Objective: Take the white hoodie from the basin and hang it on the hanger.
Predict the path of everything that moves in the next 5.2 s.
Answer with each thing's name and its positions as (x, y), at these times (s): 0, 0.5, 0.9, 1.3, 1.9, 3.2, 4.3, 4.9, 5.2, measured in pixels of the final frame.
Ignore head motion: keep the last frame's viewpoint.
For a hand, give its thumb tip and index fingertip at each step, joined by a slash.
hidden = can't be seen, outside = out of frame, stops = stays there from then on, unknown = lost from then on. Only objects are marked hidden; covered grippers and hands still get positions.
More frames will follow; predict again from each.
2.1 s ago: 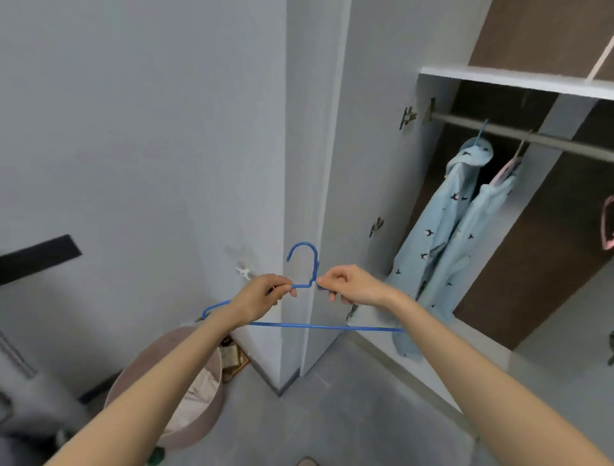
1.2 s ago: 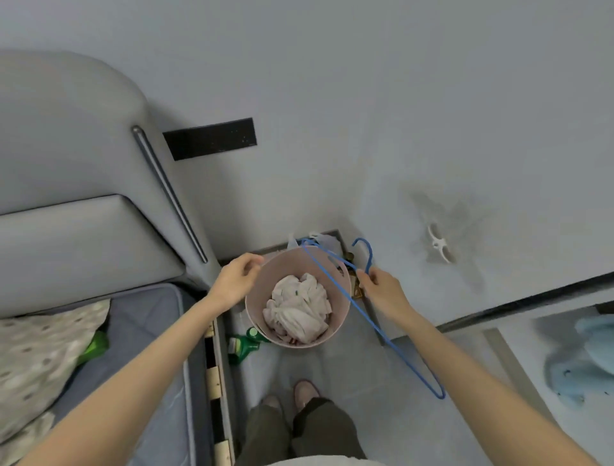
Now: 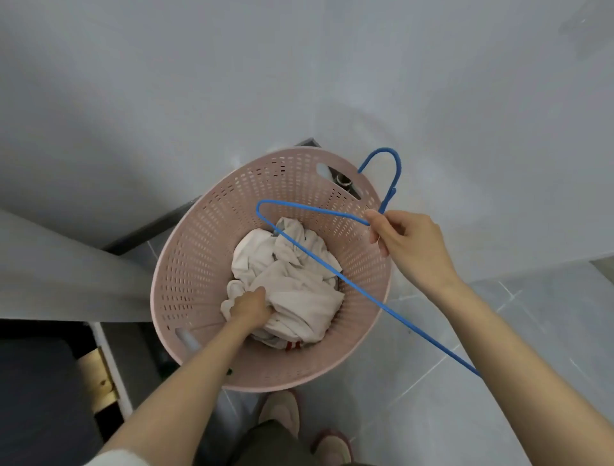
blue wire hanger: (366, 252) (427, 208) hidden hidden hidden hidden hidden hidden hidden
white hoodie with red stripes: (288, 283) (287, 283) (329, 140) hidden hidden hidden hidden hidden hidden
left hand: (274, 304)/(261, 295) (259, 243)/(259, 227) unknown
right hand: (367, 210)/(373, 245) (431, 164)/(442, 212) unknown

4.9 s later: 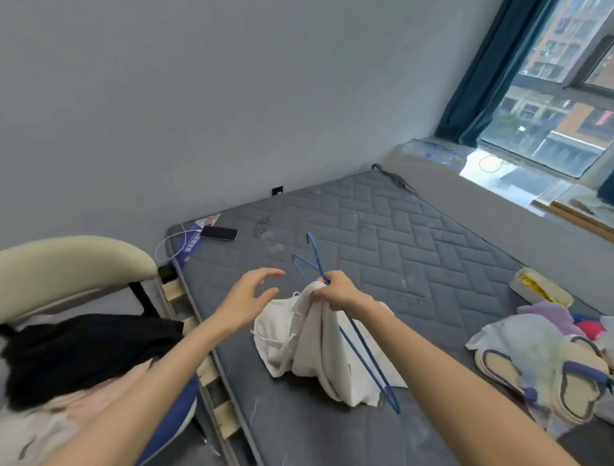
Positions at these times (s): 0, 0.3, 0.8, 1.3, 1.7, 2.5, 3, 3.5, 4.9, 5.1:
blue wire hanger: (341, 312) (293, 320) (289, 288) (397, 305) (432, 344) stops
white hoodie with red stripes: (321, 341) (308, 364) (308, 364) (308, 364) (308, 364) (311, 365) (342, 390) (347, 404) (349, 396) (343, 384)
left hand: (276, 288)/(284, 272) (234, 346)/(239, 328) (251, 378)/(254, 362) (344, 386)/(347, 377) (374, 412)/(364, 385) (334, 411)/(335, 404) (400, 444)/(400, 443) (354, 455)/(347, 448) (307, 378)/(295, 369) (282, 377)/(266, 364)
right hand: (317, 295)/(323, 290) (263, 312)/(263, 319) (288, 311)/(284, 314) (398, 317)/(394, 324) (434, 359)/(428, 358) (368, 404)/(361, 389) (420, 424)/(422, 421) (389, 430)/(391, 408) (362, 360)/(356, 349) (336, 358)/(326, 347)

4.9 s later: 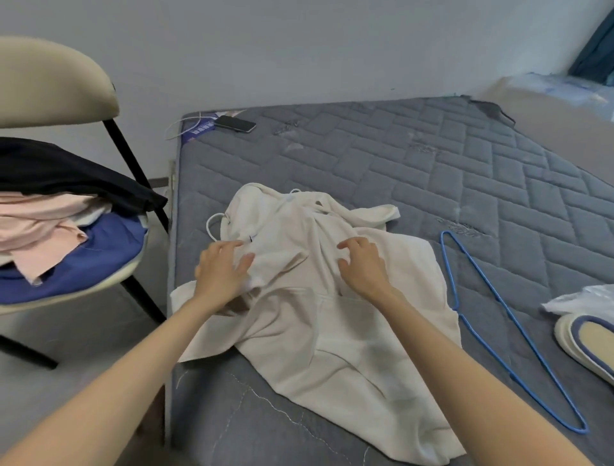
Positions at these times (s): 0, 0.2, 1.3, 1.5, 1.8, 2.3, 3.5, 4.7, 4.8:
white hoodie with red stripes: (312, 303) (312, 291) (324, 279) (325, 278) (311, 258) (268, 259) (288, 288) (312, 275) (308, 274)
left hand: (249, 253)/(241, 242) (228, 255)/(216, 238) (244, 233)/(239, 246) (245, 234)/(241, 240) (148, 218)/(153, 216) (92, 231)/(77, 222) (273, 256)/(273, 239) (297, 238)/(299, 235) (294, 241)/(295, 233)
right hand: (343, 257)/(340, 244) (306, 248)/(298, 233) (307, 256)/(300, 255) (297, 259)/(285, 242) (263, 228)/(252, 220) (198, 249)/(185, 238) (367, 250)/(392, 240) (382, 223)/(373, 212) (383, 224)/(377, 216)

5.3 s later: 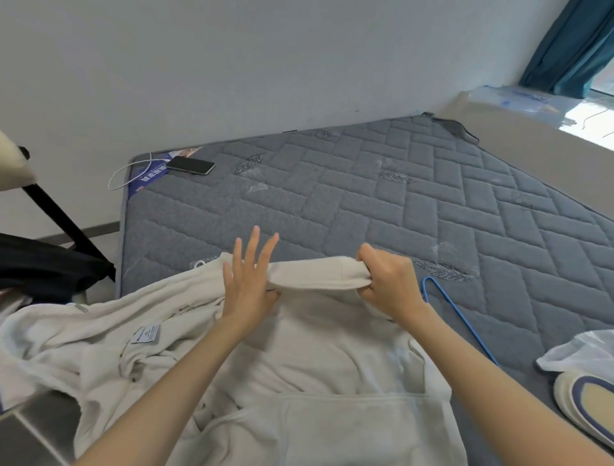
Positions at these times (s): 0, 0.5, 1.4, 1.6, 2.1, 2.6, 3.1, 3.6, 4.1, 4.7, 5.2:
white hoodie with red stripes: (283, 356) (278, 371) (279, 377) (276, 379) (275, 377) (278, 383) (279, 374) (281, 381) (279, 388) (269, 383) (269, 381)
left hand: (277, 289)/(275, 240) (228, 308)/(237, 288) (256, 348)/(252, 326) (255, 359)/(244, 327) (253, 338)/(269, 293) (268, 358)/(267, 357) (261, 357)/(265, 355) (303, 313)/(333, 293) (282, 357)/(276, 351) (248, 319)/(253, 285) (303, 275)/(274, 231)
right hand: (359, 266)/(363, 262) (388, 322)/(373, 310) (326, 281)/(311, 275) (324, 282)/(320, 274) (343, 308)/(363, 312) (333, 336)/(351, 343) (360, 258)/(367, 275) (349, 349)/(342, 350) (370, 326)/(367, 326) (327, 324)/(331, 322) (345, 219)/(335, 204)

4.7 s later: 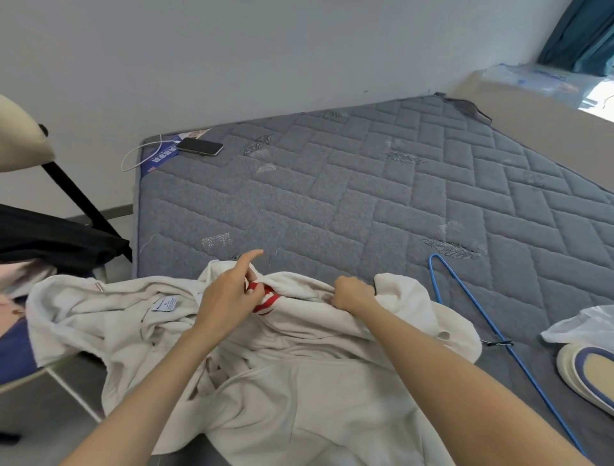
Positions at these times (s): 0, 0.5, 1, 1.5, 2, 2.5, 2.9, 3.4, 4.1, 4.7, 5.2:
blue wire hanger: (480, 327) (480, 327) (480, 327) (480, 327) (480, 327) (480, 327) (480, 327) (529, 364) (533, 294) (287, 279) (112, 356)
white hoodie with red stripes: (278, 351) (279, 343) (285, 348) (281, 344) (292, 298) (294, 335) (294, 335) (292, 344) (295, 341) (283, 353) (283, 353)
left hand: (259, 286)/(263, 254) (312, 242)/(283, 201) (303, 189)/(308, 189) (296, 137)/(305, 137) (285, 113)/(281, 81) (319, 204)/(323, 189) (366, 262)/(372, 250) (387, 320)/(401, 303) (393, 298)/(399, 282) (233, 263)/(211, 228) (88, 328)/(112, 331)
right hand: (334, 295)/(338, 294) (352, 187)/(343, 171) (366, 229)/(348, 227) (310, 176)/(321, 194) (349, 105)/(350, 83) (389, 233)/(385, 223) (479, 335)/(480, 327) (472, 364)/(482, 357) (542, 261)/(521, 259) (298, 230)/(302, 248) (217, 270)/(224, 269)

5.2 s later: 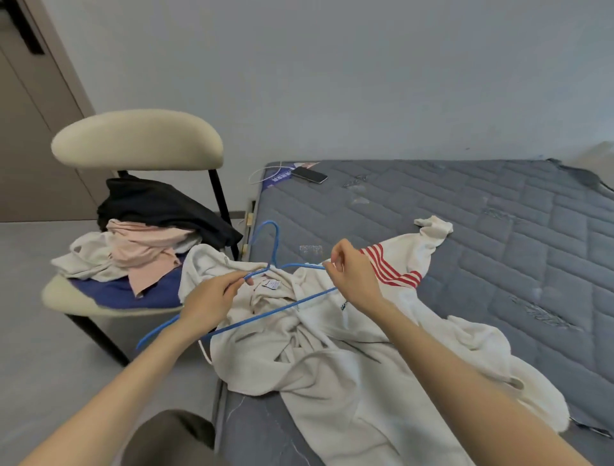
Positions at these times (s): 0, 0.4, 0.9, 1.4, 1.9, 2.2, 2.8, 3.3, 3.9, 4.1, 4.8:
blue wire hanger: (273, 286) (219, 291) (202, 280) (256, 273) (282, 261) (242, 265) stops
white hoodie with red stripes: (360, 346) (352, 347) (348, 345) (345, 339) (358, 333) (358, 335) (351, 350) (352, 338) (355, 336) stops
left hand: (240, 276)/(252, 284) (201, 283)/(213, 293) (191, 271)/(204, 282) (245, 272)/(256, 281) (284, 272)/(291, 270) (264, 292)/(273, 280) (223, 350)/(230, 316) (254, 282)/(256, 273) (243, 334)/(248, 324) (250, 322)/(254, 316) (267, 324)/(246, 339)
right hand: (326, 262)/(334, 262) (330, 330)/(324, 318) (369, 261)/(371, 266) (358, 234)/(353, 235) (333, 304)/(330, 295) (292, 367)/(293, 354) (257, 332)/(255, 339) (316, 273)/(310, 279) (266, 369)/(275, 336) (286, 349)/(279, 340) (299, 312)/(297, 309)

